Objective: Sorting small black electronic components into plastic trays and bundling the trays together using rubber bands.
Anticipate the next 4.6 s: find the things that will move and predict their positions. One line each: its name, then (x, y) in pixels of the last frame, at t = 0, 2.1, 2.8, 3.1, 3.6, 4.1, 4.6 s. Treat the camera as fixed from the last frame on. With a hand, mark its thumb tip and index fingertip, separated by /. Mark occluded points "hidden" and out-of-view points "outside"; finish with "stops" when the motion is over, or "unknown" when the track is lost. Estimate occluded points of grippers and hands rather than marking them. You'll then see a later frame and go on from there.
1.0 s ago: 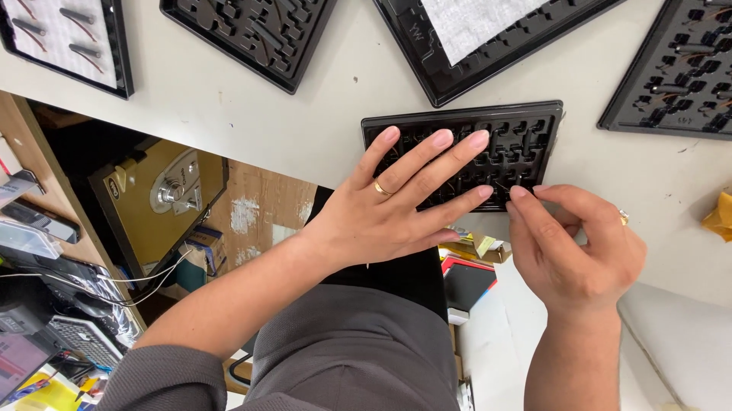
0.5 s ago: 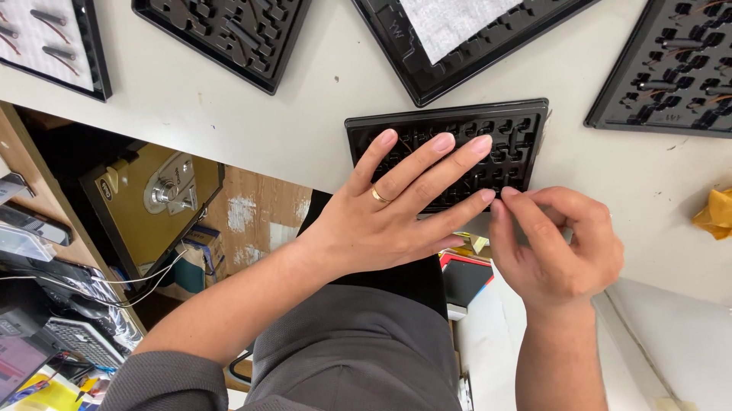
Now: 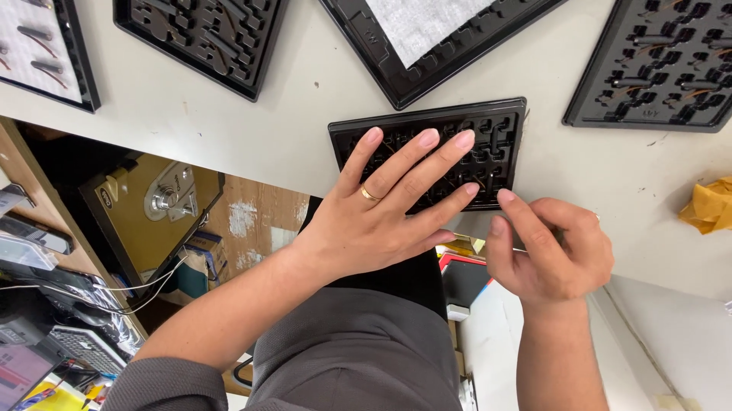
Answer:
black plastic component tray: (457, 158) (441, 133) stops
black plastic cover tray: (440, 57) outside outside (188, 75) (428, 187) (411, 330) (433, 189)
white foam sheet: (423, 21) (534, 294) (412, 174) (407, 175) (406, 170) stops
left hand: (460, 241)/(478, 179) (439, 58)/outside outside outside/(202, 78) (391, 239)/(415, 204) (297, 342)/(391, 321) (357, 200)/(320, 142)
right hand: (510, 212)/(504, 195) (616, 319)/(599, 300) (401, 212)/(400, 185) (388, 227)/(402, 196) (500, 259)/(542, 216) (495, 403)/(486, 349) (480, 179)/(544, 150)

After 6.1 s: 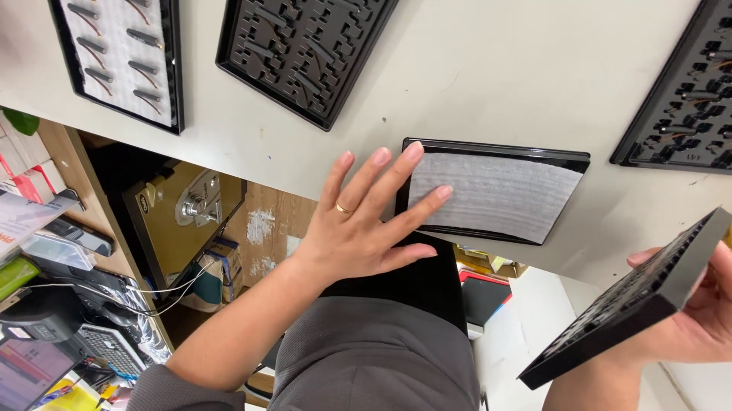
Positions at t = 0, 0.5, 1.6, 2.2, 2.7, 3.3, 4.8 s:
black plastic component tray: (494, 166) (494, 166) (490, 199) (493, 275) outside hidden hidden
black plastic cover tray: (629, 299) (493, 205) (502, 203) (506, 301) outside hidden outside
left hand: (438, 259)/(449, 189) (413, 256)/(417, 165) (493, 224)/(514, 154) (420, 280)/(513, 270) outside unknown
right hand: (690, 254)/(703, 239) (589, 204)/(590, 202) (502, 225)/(524, 160) (514, 328)/(514, 321) outside unknown

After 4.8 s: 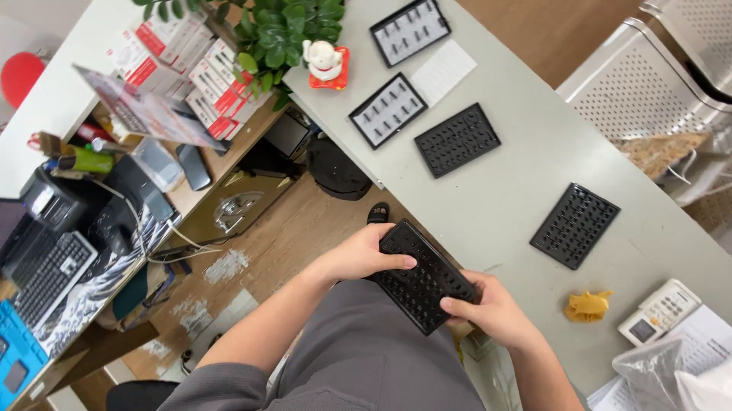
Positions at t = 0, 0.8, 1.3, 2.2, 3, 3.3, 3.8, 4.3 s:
black plastic cover tray: (421, 277) (134, 254) (34, 288) outside outside outside (5, 217) outside
yellow rubber band: hidden hidden hidden (8, 91) outside outside outside outside
left hand: (415, 262)/(410, 255) (97, 223)/(102, 235) (11, 280)/(28, 281) outside outside outside outside/(7, 216) outside
right hand: (440, 301)/(447, 298) (152, 283)/(169, 282) (78, 118)/(81, 119) (3, 79)/(2, 84) outside outside outside outside

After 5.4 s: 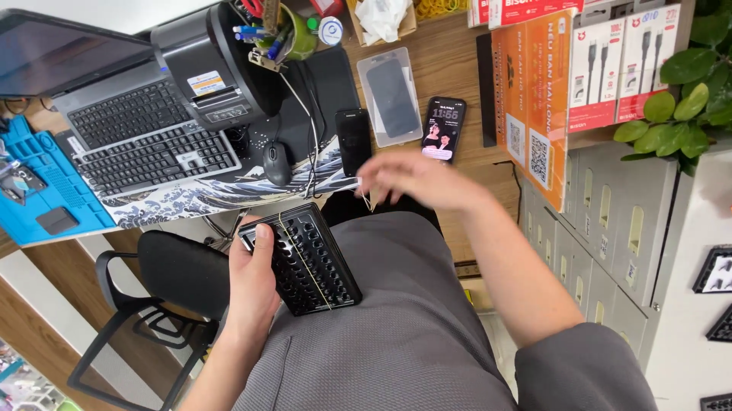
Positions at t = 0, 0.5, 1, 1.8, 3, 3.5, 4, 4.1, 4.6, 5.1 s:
black plastic cover tray: (304, 260) (291, 269) (280, 265) (229, 263) (232, 325) (198, 240) (193, 225) (179, 221) (173, 226) (189, 245)
yellow rubber band: (304, 260) (292, 270) (281, 265) (230, 264) (240, 322) (182, 243) (174, 220) (164, 217) (165, 228) (178, 241)
yellow rubber band: hidden hidden hidden (341, 18) (250, 283) (214, 255) (193, 224) (181, 221) (177, 225) (202, 247)
left hand: (261, 221)/(270, 232) (252, 236)/(263, 241) (248, 231)/(260, 243) (199, 226)/(220, 230) (208, 327)/(226, 287) (172, 241)/(181, 230) (165, 227)/(186, 206) (156, 226)/(172, 209) (166, 243)/(163, 214) (177, 240)/(178, 221)

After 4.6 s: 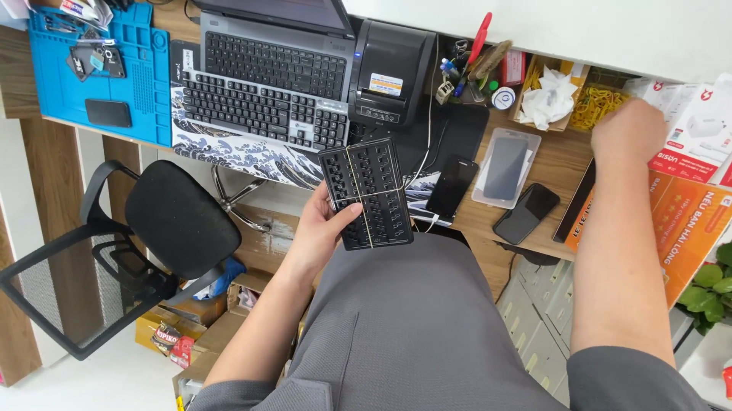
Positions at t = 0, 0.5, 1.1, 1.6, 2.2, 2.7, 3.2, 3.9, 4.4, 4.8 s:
black plastic cover tray: (366, 193) (397, 218) (442, 279) (424, 284) (382, 172) (404, 183) (464, 320) outside outside outside
yellow rubber band: (358, 192) (387, 210) (433, 272) (412, 294) (383, 191) (406, 198) (463, 331) outside outside outside
yellow rubber band: (371, 194) (409, 226) (444, 284) (426, 289) (378, 173) (403, 179) (468, 317) outside outside outside
yellow rubber band: hidden (628, 120) (474, 235) (449, 247) (350, 131) (382, 142) (485, 289) outside outside outside
left hand: (360, 205)/(355, 178) (396, 212)/(389, 194) (426, 264)/(435, 220) (429, 285)/(438, 258) (330, 169)/(324, 152) (364, 181)/(362, 164) (485, 353)/(490, 326) outside outside outside
right hand: (617, 119)/(617, 123) (616, 130)/(614, 129) (462, 254)/(473, 257) (454, 297)/(428, 267) (445, 249)/(422, 256) (457, 287)/(428, 258) (495, 405)/(489, 395) outside outside outside

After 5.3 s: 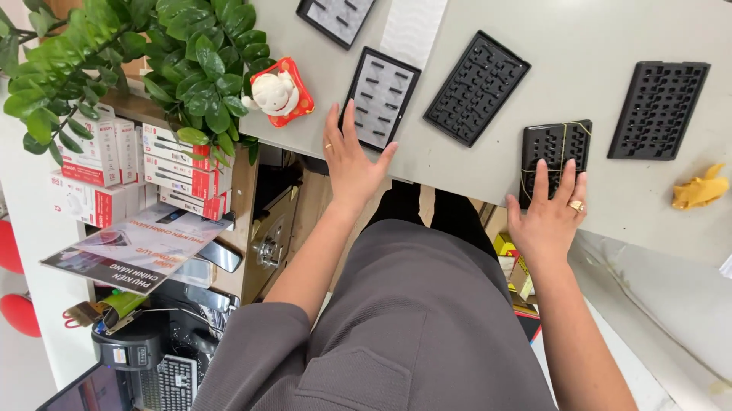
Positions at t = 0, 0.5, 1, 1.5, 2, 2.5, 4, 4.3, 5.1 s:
black plastic tray with parts: (658, 111) (658, 111) (658, 111) (658, 109) (656, 110) (682, 79) (699, 72) stops
yellow rubber band: (564, 146) (563, 159) (563, 159) (563, 159) (563, 159) (563, 159) (564, 156) (563, 156) (559, 161)
yellow rubber band: (549, 171) (551, 170) (551, 170) (551, 170) (551, 170) (551, 170) (564, 169) (563, 168) (557, 171)
left hand: (396, 143)/(353, 102) (406, 141)/(358, 92) (400, 141)/(351, 95) (394, 143)/(344, 99) (390, 144)/(340, 100) (412, 141)/(356, 95) (605, 168)/(616, 134) (604, 172)/(613, 135) (597, 168)/(601, 131)
right hand: (511, 200)/(543, 165) (596, 171)/(641, 142) (700, 127)/(704, 126) (698, 119)/(701, 120) (698, 115)/(700, 119) (699, 118)/(691, 124) outside outside (684, 132)/outside

